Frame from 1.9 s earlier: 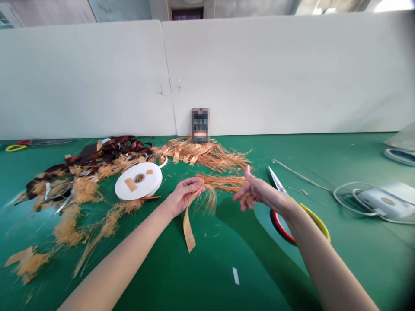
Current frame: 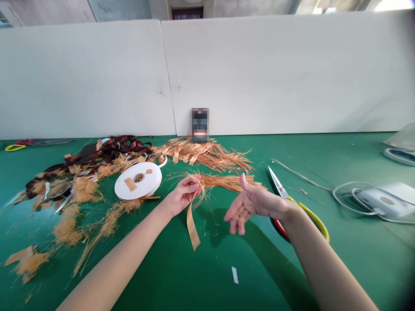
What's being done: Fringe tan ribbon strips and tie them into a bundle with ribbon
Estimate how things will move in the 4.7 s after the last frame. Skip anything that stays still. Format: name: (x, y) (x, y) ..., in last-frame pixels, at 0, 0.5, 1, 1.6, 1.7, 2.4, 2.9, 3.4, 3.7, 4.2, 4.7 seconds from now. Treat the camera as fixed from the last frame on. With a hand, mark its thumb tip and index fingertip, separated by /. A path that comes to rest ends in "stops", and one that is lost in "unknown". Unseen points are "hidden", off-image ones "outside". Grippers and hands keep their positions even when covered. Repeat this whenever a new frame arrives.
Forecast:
tan ribbon strip with frayed end: (191, 204) (194, 210) (182, 202) (184, 202) (182, 204) (188, 203) (190, 198) (192, 196) (188, 193) (192, 198) (195, 188)
left hand: (200, 187)/(198, 179) (208, 203)/(209, 190) (196, 196)/(197, 184) (197, 186)/(197, 176) (199, 190)/(200, 179) (201, 191)/(201, 181) (199, 187)/(197, 176) (200, 187)/(198, 177) (194, 182)/(192, 172) (202, 191)/(201, 179) (210, 182)/(208, 168)
right hand: (240, 175)/(229, 225) (284, 154)/(249, 158) (256, 157)/(226, 168) (237, 172)/(216, 202) (247, 162)/(220, 173) (245, 163)/(223, 176) (242, 172)/(232, 223) (271, 156)/(258, 175) (237, 175)/(224, 215) (274, 155)/(251, 179) (255, 141)/(216, 152)

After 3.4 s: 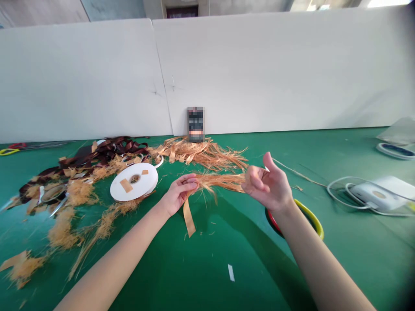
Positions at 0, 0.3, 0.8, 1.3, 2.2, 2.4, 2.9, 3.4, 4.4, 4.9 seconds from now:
tan ribbon strip with frayed end: (188, 195) (184, 192) (188, 198) (190, 187) (187, 184) (183, 182) (187, 182) (190, 186) (187, 181) (198, 185)
left hand: (196, 186)/(193, 176) (189, 181)/(187, 172) (197, 190)/(196, 178) (204, 181)/(202, 167) (199, 176)/(193, 167) (197, 172)/(190, 162) (199, 172)/(192, 164) (203, 179)/(196, 170) (197, 171)/(190, 162) (205, 185)/(200, 176)
right hand: (265, 154)/(251, 173) (232, 174)/(219, 214) (268, 153)/(243, 177) (247, 139)/(210, 151) (260, 128)/(227, 171) (244, 139)/(214, 173) (249, 135)/(217, 184) (263, 128)/(214, 143) (233, 152)/(227, 214) (263, 124)/(216, 150)

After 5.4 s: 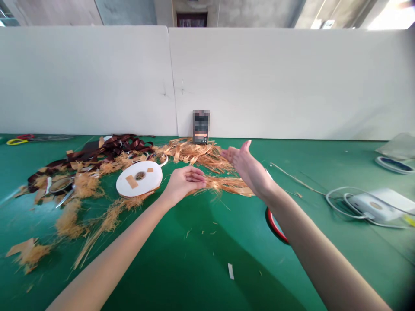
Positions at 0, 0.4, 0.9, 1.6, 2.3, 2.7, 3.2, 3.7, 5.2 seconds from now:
tan ribbon strip with frayed end: (202, 186) (193, 181) (201, 183) (201, 183) (202, 183) (198, 182) (198, 183) (202, 185) (197, 186)
left hand: (207, 186)/(203, 176) (201, 174)/(194, 165) (205, 183)/(201, 174) (204, 182)/(200, 174) (204, 182)/(200, 174) (203, 180)/(198, 170) (202, 180)/(197, 171) (206, 188)/(202, 178) (200, 188)/(198, 180)
right hand: (247, 139)/(219, 146) (228, 151)/(218, 200) (258, 131)/(208, 160) (261, 133)/(226, 148) (256, 134)/(222, 140) (222, 161)/(224, 201) (246, 139)/(215, 176) unknown

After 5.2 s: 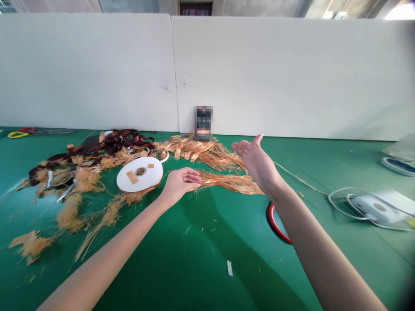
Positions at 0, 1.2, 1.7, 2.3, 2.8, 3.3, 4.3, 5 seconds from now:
tan ribbon strip with frayed end: (198, 183) (170, 200) (181, 199) (182, 199) (187, 199) (192, 200) (204, 185) (185, 195)
left hand: (201, 185)/(199, 177) (203, 179)/(199, 174) (208, 189)/(210, 192) (202, 189)/(202, 194) (210, 193)/(212, 186) (206, 186)/(213, 187) (215, 187)/(212, 175) (190, 185)/(200, 186)
right hand: (259, 132)/(233, 137) (235, 163)/(216, 162) (216, 185)/(212, 173) (208, 191)/(207, 184) (226, 182)/(211, 188) (219, 179)/(205, 186) (217, 176)/(213, 174) (218, 188)/(210, 178)

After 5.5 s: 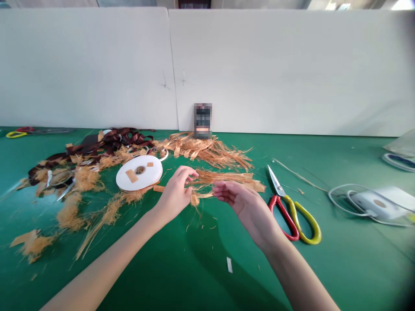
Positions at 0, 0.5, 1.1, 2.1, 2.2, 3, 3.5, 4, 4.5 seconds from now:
tan ribbon strip with frayed end: (184, 193) (184, 194) (189, 199) (196, 202) (198, 202) (200, 188) (202, 171) (207, 174) (205, 171)
left hand: (188, 186)/(197, 179) (192, 202)/(193, 197) (199, 197)/(202, 199) (194, 198)/(195, 205) (198, 201)/(197, 206) (226, 196)/(211, 175) (215, 181)/(210, 175) (216, 189)/(214, 172) (213, 189)/(212, 170)
right hand: (229, 185)/(218, 184) (213, 206)/(216, 205) (206, 204)/(207, 202) (235, 187)/(231, 190) (234, 182)/(231, 185) (224, 154)/(223, 150) (236, 157)/(236, 152) (253, 147)/(252, 146) (227, 191)/(228, 185)

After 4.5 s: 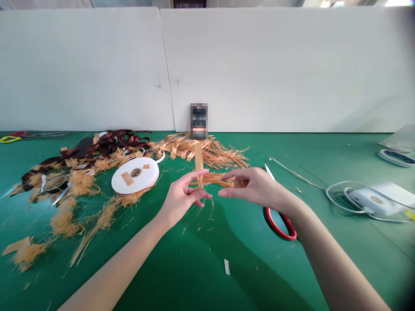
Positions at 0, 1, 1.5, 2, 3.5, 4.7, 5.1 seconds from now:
tan ribbon strip with frayed end: (200, 172) (203, 177) (197, 179) (203, 181) (198, 175) (196, 199) (201, 199)
left hand: (208, 190)/(208, 171) (211, 191)/(210, 171) (205, 189)/(204, 171) (207, 197)/(210, 177) (204, 194)/(205, 174) (200, 186)/(203, 182) (207, 198)/(209, 183)
right hand: (222, 192)/(223, 185) (226, 170)/(229, 193) (218, 189)/(213, 200) (219, 183)/(217, 165) (230, 169)/(214, 197) (228, 174)/(223, 204) (240, 163)/(226, 167)

